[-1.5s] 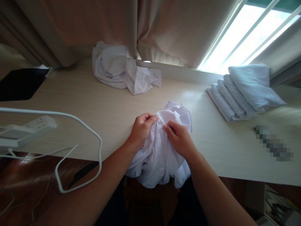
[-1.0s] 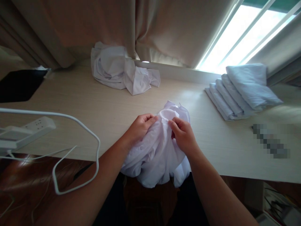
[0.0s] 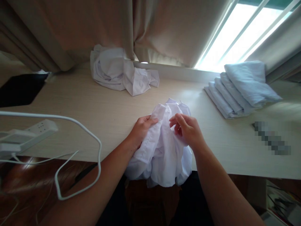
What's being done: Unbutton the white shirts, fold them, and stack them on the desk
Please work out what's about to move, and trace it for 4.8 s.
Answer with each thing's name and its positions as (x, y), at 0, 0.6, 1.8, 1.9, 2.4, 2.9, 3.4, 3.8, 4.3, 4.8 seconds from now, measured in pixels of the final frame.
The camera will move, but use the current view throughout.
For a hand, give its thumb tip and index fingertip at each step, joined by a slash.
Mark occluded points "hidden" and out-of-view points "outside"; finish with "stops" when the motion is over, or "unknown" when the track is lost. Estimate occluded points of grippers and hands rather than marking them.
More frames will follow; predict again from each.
left hand: (160, 120)/(162, 122) (157, 118)/(157, 121) (152, 119)/(153, 121) (153, 119)/(153, 122) (153, 120)/(151, 124) (160, 124)/(160, 125) stops
right hand: (178, 114)/(172, 123) (164, 135)/(173, 144) (165, 132)/(165, 126) (162, 135)/(164, 137) (185, 117)/(184, 121) (167, 126)/(166, 126) (166, 128)/(166, 126) (165, 127)/(163, 124) stops

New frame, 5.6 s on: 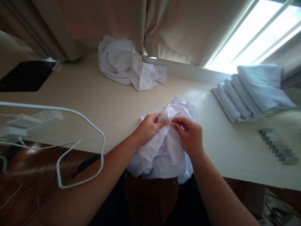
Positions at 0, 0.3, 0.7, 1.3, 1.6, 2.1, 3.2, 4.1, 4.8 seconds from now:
left hand: (172, 121)/(171, 121) (171, 121)/(173, 121) (171, 121)/(173, 121) (171, 119)/(174, 120) (170, 119)/(173, 121) (171, 120)/(173, 121) (170, 121)/(166, 129) (172, 121)/(168, 128) (171, 118)/(168, 125)
right hand: (173, 123)/(171, 121) (173, 123)/(172, 121) (174, 124)/(172, 122) (173, 123)/(172, 121) (172, 124)/(172, 121) (172, 125)/(172, 121) (172, 122)/(172, 127) (173, 122)/(176, 124) (177, 120)/(177, 124)

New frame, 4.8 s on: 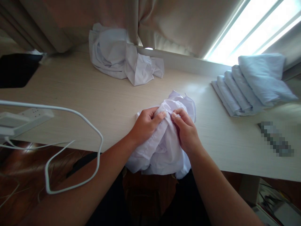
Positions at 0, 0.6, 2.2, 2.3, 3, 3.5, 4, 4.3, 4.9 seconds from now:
white button-up shirt: (162, 137) (160, 137) (179, 129) (178, 131) (159, 129) (160, 147) (154, 141) (150, 142) (161, 133)
left hand: (167, 113)/(164, 121) (160, 106)/(158, 115) (164, 114)/(164, 111) (170, 118)/(172, 117) (182, 171)/(190, 170) (169, 118)/(172, 118) (167, 112)/(164, 117) (182, 126)/(178, 120) (163, 99)/(159, 105)
right hand: (173, 115)/(174, 119) (168, 120)/(170, 128) unknown

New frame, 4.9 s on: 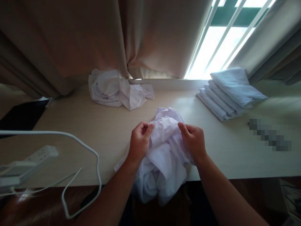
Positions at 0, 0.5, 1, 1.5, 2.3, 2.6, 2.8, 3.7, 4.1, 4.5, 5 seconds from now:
white button-up shirt: (160, 154) (168, 156) (165, 156) (164, 156) (163, 155) stops
left hand: (155, 126)/(153, 131) (169, 134)/(170, 133) (167, 134)/(167, 135) (166, 132)/(165, 134) (166, 134)/(165, 133) (164, 133)/(163, 132) (163, 132)/(162, 131) (164, 134)/(164, 132) (165, 134)/(165, 133) stops
right hand: (177, 127)/(181, 139) (174, 134)/(170, 131) (173, 135)/(169, 133) (169, 138)/(169, 138) (170, 137)/(169, 135) (170, 137)/(168, 136) (170, 136)/(167, 136) (170, 136)/(170, 136) stops

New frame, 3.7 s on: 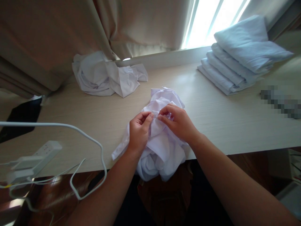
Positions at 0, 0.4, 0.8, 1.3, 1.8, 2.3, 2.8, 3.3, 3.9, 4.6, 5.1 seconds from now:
left hand: (153, 115)/(154, 114) (154, 115)/(155, 115) (155, 115)/(155, 115) (155, 115)/(155, 115) (156, 116)/(156, 115) (160, 119)/(156, 118) stops

